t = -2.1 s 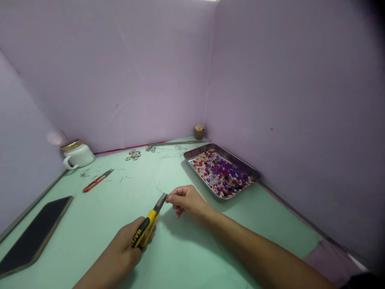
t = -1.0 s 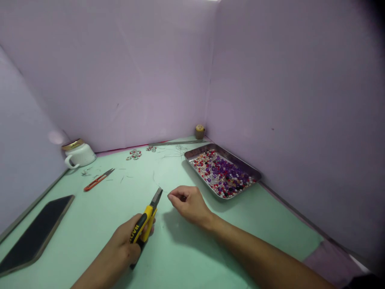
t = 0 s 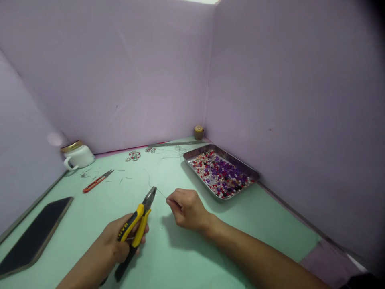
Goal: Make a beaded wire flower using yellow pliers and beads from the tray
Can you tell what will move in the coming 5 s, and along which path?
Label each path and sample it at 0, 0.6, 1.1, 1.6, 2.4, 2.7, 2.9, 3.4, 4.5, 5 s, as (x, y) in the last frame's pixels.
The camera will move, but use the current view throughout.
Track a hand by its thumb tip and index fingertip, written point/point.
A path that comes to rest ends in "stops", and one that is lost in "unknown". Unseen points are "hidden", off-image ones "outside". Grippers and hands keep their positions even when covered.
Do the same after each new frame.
yellow and black pliers: (140, 218) (144, 217) (143, 216) (144, 216) (147, 217) (150, 218) (149, 219) (145, 218) (140, 236) (143, 213)
long thin wire: (166, 199) (166, 202) (167, 200) (166, 201) (167, 201) (168, 199) (167, 200) (168, 201) (170, 195) (173, 194)
left hand: (128, 253)/(145, 233) (128, 249)/(140, 236) (126, 254)/(149, 223) (128, 254)/(148, 229) (135, 254)/(153, 229) (136, 255)/(153, 234) (135, 256)/(151, 238) (132, 256)/(147, 237) (117, 275)/(139, 249) (139, 242)/(147, 224)
right hand: (171, 204)/(169, 208) (166, 204)/(170, 206) (169, 201)/(171, 204) (169, 205)/(169, 207) (167, 200)/(169, 203) (169, 198)/(171, 202) (170, 201)/(170, 204) (169, 202)/(171, 205) (172, 196)/(172, 199) (173, 193)/(177, 199)

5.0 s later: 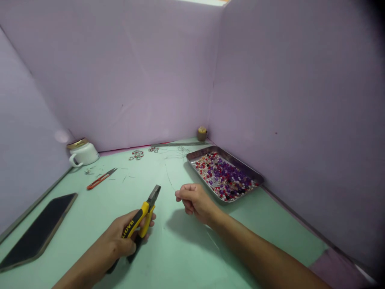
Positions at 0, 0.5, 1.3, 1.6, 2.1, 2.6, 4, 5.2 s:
yellow and black pliers: (145, 213) (150, 219) (135, 213) (144, 219) (146, 217) (153, 220) (147, 235) (135, 224)
long thin wire: (176, 195) (171, 202) (174, 202) (171, 207) (170, 208) (167, 206) (173, 212) (185, 219)
left hand: (141, 241)/(149, 223) (136, 253)/(152, 234) (121, 246)/(140, 222) (129, 254)/(143, 235) (133, 249)/(145, 236) (142, 251)/(151, 239) (139, 273)/(150, 248) (132, 259)/(137, 236)
right hand: (175, 194)/(180, 199) (171, 203)/(178, 207) (174, 200)/(180, 206) (172, 208)/(178, 212) (170, 210)/(176, 214) (168, 204)/(169, 208) (173, 208)/(175, 212) (172, 210)/(176, 212)

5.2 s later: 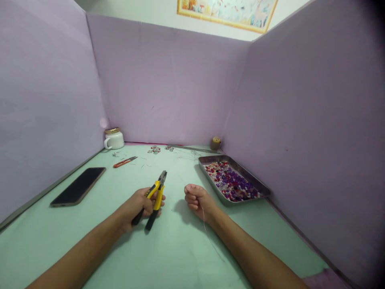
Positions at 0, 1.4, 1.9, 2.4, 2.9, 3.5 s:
yellow and black pliers: (156, 192) (135, 175) (160, 200) (162, 201) (160, 201) (154, 189)
long thin wire: (196, 198) (201, 208) (203, 207) (196, 208) (194, 212) (187, 198)
left hand: (151, 215)/(157, 200) (137, 195)/(141, 185) (151, 224)/(163, 208) (153, 222)/(163, 213) (149, 222)/(157, 211) (152, 204)/(155, 194)
right hand: (186, 188)/(188, 193) (185, 195)/(188, 200) (189, 193)/(191, 198) (185, 194)/(189, 199) (184, 196)/(188, 201) (177, 183)/(180, 188)

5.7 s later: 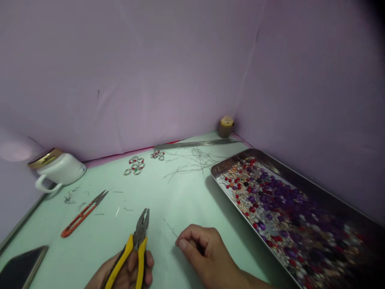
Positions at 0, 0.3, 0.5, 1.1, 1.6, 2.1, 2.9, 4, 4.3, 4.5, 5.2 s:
yellow and black pliers: hidden (139, 247) (138, 254) (126, 277) (139, 276) (140, 278) (140, 272) (130, 284) outside outside outside
long thin wire: (177, 238) (176, 241) (177, 243) (174, 235) (173, 240) (175, 242) (175, 243) outside outside outside outside
right hand: (179, 241)/(178, 252) (179, 243)/(177, 255) (180, 247)/(178, 259) (171, 238)/(172, 232) (172, 236)/(179, 244) (173, 237)/(180, 244) (174, 239)/(180, 244) (173, 247)/(178, 248) (173, 259)/(177, 260) (173, 274)/(179, 274) (169, 257)/(172, 262)

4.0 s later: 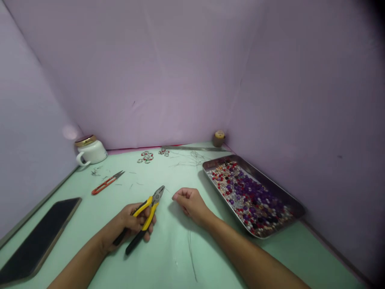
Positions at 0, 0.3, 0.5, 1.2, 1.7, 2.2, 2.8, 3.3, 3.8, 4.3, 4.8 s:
yellow and black pliers: (148, 210) (145, 221) (142, 230) (139, 228) (141, 224) (141, 223) (141, 219) (141, 218) (140, 220) stops
long thin wire: (187, 222) (184, 233) (186, 238) (184, 230) (184, 230) (184, 229) (184, 227) (183, 225) (174, 211) (185, 230) (183, 230)
left hand: (140, 234)/(146, 219) (138, 246)/(147, 229) (136, 259)/(144, 240) (138, 254)/(141, 236) (136, 252)/(142, 234) (138, 252)/(143, 235) (141, 244)/(141, 230) (144, 236)/(141, 230) unknown
right hand: (173, 197)/(176, 201) (173, 203)/(175, 207) (172, 208)/(175, 212) (170, 203)/(172, 207) (170, 203)/(172, 207) (170, 203)/(171, 207) (169, 202)/(171, 206) (171, 202)/(170, 207) (175, 212)/(173, 217) stops

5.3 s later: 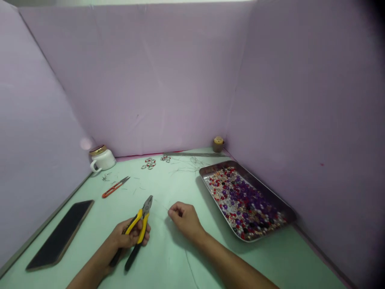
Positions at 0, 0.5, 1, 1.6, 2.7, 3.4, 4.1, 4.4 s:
yellow and black pliers: (140, 220) (132, 227) (142, 235) (141, 232) (138, 233) (139, 231) (145, 232) (146, 231)
long thin wire: (181, 235) (181, 240) (178, 243) (173, 238) (175, 238) (180, 240) (184, 248) (183, 249)
left hand: (140, 239)/(140, 229) (130, 253)/(137, 235) (145, 258)/(148, 241) (142, 256)/(145, 242) (139, 258)/(145, 239) (143, 252)/(144, 248) (149, 240)/(149, 236) (145, 257)/(151, 236)
right hand: (171, 210)/(169, 215) (169, 212)/(170, 216) (167, 217)/(172, 222) (163, 218)/(168, 222) (164, 216)/(168, 220) (163, 220)/(168, 221) (172, 215)/(174, 220) (170, 217)/(171, 221)

